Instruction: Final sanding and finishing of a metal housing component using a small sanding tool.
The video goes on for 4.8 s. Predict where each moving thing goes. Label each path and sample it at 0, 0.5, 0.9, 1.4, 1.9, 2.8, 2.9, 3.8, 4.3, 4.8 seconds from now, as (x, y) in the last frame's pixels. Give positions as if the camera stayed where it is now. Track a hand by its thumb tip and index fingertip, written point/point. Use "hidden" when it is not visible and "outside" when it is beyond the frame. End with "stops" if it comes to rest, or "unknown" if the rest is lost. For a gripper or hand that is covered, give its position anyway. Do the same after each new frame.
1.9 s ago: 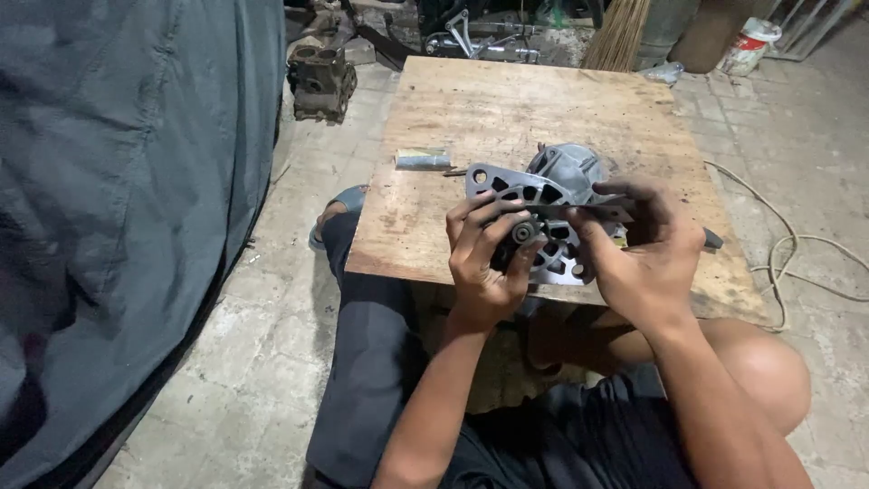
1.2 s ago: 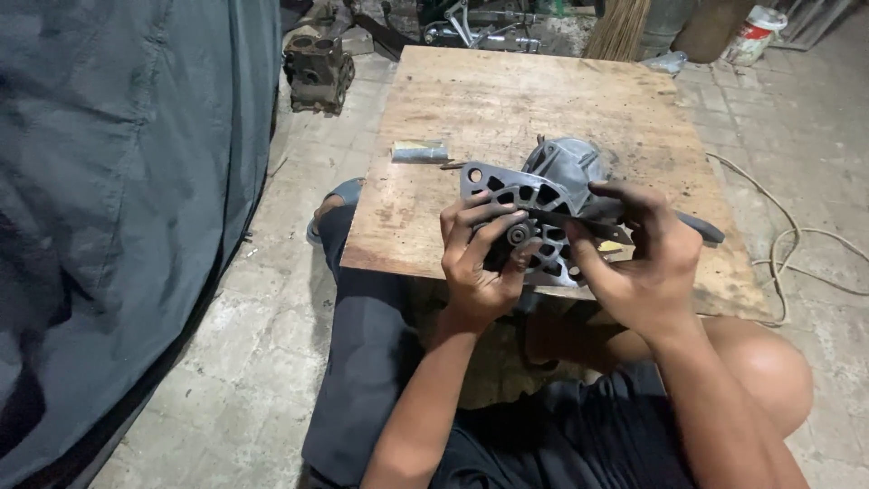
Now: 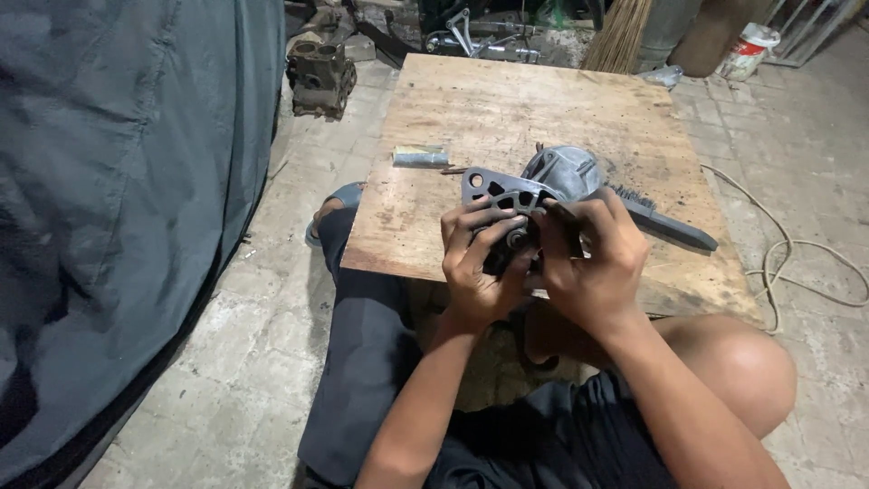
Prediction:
flat metal scraping blade: (568, 225) (583, 202) (565, 223) (571, 210) (569, 219) (577, 212) (576, 212) (569, 227) stops
left hand: (540, 248)/(523, 221) (547, 246)/(531, 218) (542, 247)/(530, 221) (546, 244)/(532, 216) (540, 245)/(521, 220) (544, 240)/(519, 219) (547, 239)/(521, 219) (534, 270)/(517, 246) (537, 267)/(518, 247) (539, 259)/(518, 246)
right hand: (545, 205)/(556, 219) (587, 191)/(587, 209) (548, 210)/(557, 223) (556, 202)/(569, 222) (551, 204)/(566, 219) (571, 198)/(576, 223) (574, 199)/(576, 219) (561, 215)/(568, 236) stops

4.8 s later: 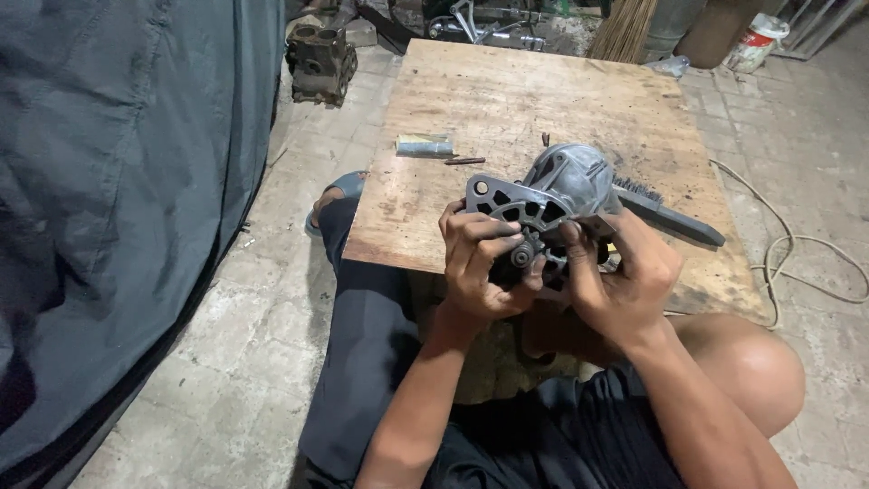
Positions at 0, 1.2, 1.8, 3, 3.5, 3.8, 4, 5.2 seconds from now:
flat metal scraping blade: (576, 228) (594, 225) (596, 226) (593, 224) (596, 224) stops
right hand: (567, 217)/(574, 228) (590, 214)/(602, 227) (593, 215)/(599, 228) (588, 209)/(595, 229) (592, 206)/(597, 226) (594, 206)/(596, 227) (590, 204)/(594, 229) (599, 205)/(599, 227)

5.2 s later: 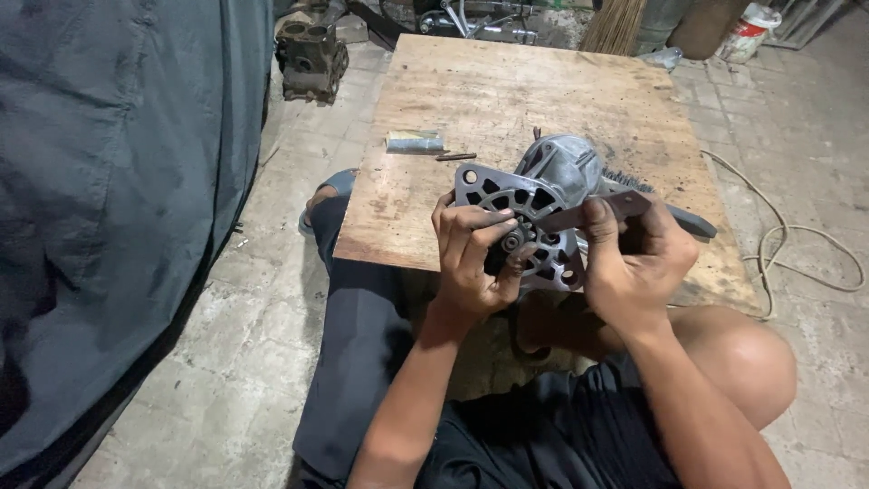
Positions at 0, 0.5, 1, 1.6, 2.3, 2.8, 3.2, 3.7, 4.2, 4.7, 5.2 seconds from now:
left hand: (537, 252)/(519, 224) (538, 250)/(519, 223) (536, 251)/(518, 224) (537, 252)/(518, 226) (540, 251)/(520, 225) (537, 252)/(518, 225) (538, 253)/(519, 227) (538, 253)/(519, 226) (538, 251)/(519, 228) (532, 250)/(513, 234) (533, 259)/(515, 245)
right hand: (591, 197)/(592, 220) (590, 200)/(591, 227) (591, 199)/(590, 223) (591, 199)/(592, 226) (591, 199)/(591, 227) (594, 199)/(593, 224) (594, 200)/(595, 222) (601, 197)/(597, 221) (586, 203)/(591, 228) (607, 202)/(614, 209) (582, 200)/(591, 220)

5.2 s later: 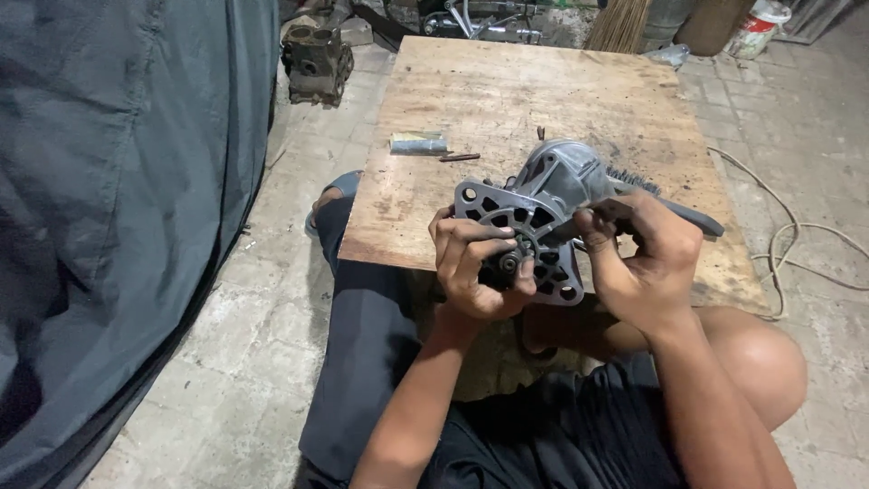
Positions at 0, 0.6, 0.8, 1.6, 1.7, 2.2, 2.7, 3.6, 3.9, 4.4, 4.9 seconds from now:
flat metal scraping blade: (581, 225) (573, 236) (582, 239) (572, 237) (572, 238) (572, 240) (588, 233) (577, 244) stops
left hand: (534, 260)/(516, 247) (531, 267)/(516, 257) (531, 266)/(516, 257) (532, 266)/(517, 257) (530, 268)/(516, 257) (528, 272)/(512, 259) (528, 270)/(512, 261) (526, 272)/(512, 262) (530, 274)/(513, 262) (527, 284)/(515, 259) (526, 280)/(512, 261)
right hand: (582, 201)/(591, 220) (578, 222)/(576, 232) (589, 222)/(586, 231) (578, 223)/(577, 231) (581, 225)/(575, 235) (577, 225)/(578, 238) (580, 223)/(584, 242) (577, 235)/(566, 244) (579, 230)/(575, 243) (584, 234)/(594, 231) (551, 242)/(557, 237)

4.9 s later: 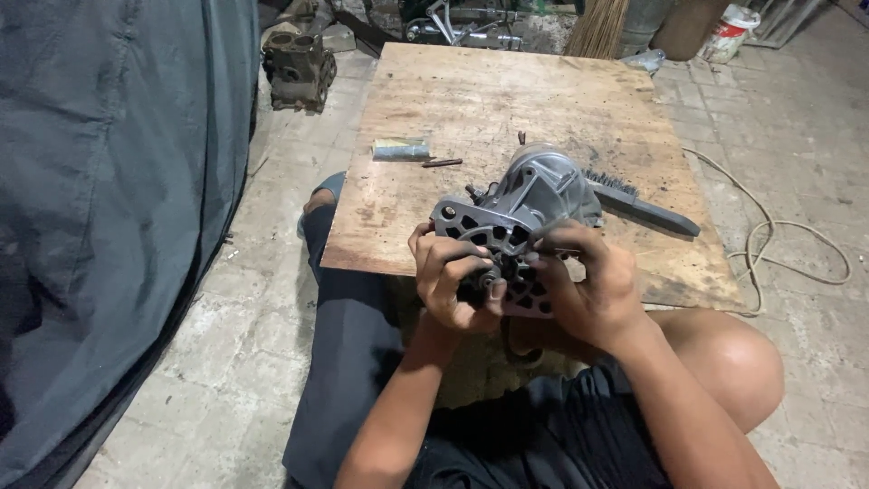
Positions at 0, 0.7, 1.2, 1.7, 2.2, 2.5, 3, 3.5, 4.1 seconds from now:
grey metal starter motor housing: (516, 227) (518, 225) (522, 225) (524, 222) (534, 215) (531, 213) (525, 216) stops
flat metal scraping blade: (550, 250) (547, 247) (588, 229) (585, 219) (601, 234) (617, 231) (622, 225) (594, 254) (585, 255)
left hand: (505, 285)/(491, 266) (506, 283)/(494, 265) (509, 275)/(493, 264) (506, 268)/(492, 256) (517, 213)/(499, 211) (514, 218)/(500, 214) (511, 227)/(494, 223) stops
right hand: (529, 247)/(534, 242) (536, 239)/(535, 240) (575, 214)/(570, 215) (569, 208)/(568, 210) (592, 236)/(590, 236) (612, 232)/(604, 217) (610, 220)/(605, 216) (584, 251)/(574, 246) (570, 257)/(566, 254)

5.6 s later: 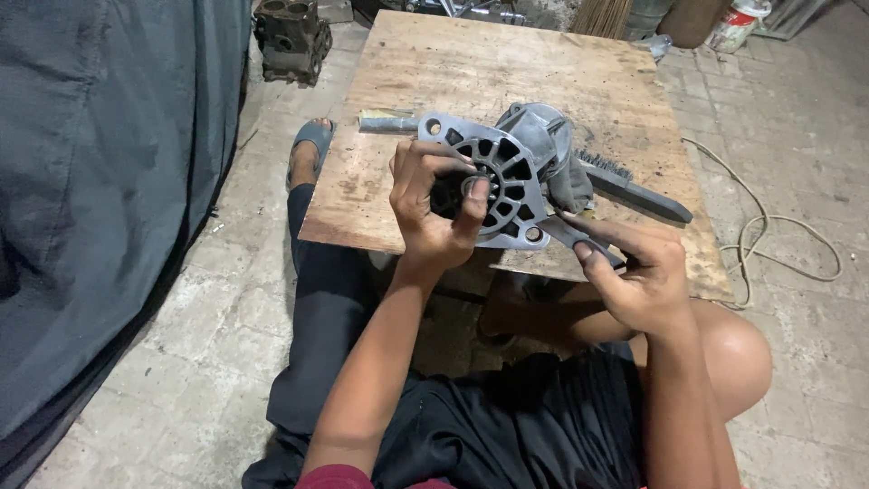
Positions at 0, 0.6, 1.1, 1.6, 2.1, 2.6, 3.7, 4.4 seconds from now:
flat metal scraping blade: (581, 242) (575, 226) (576, 217) (563, 152) (551, 170) (547, 169) (549, 187) (553, 190)
left hand: (488, 180)/(475, 179) (487, 182)/(475, 179) (486, 181)/(473, 182) (487, 178)/(473, 180) (484, 181)/(469, 182) (488, 188)/(472, 188) (488, 204)/(470, 201) (489, 204)/(472, 200)
right hand: (584, 252)/(571, 227) (576, 229)/(575, 223) (582, 214)/(613, 190) (545, 139)/(578, 99) (531, 162)/(565, 115) (527, 158)/(522, 167) (529, 181)/(519, 191) (528, 186)/(516, 196)

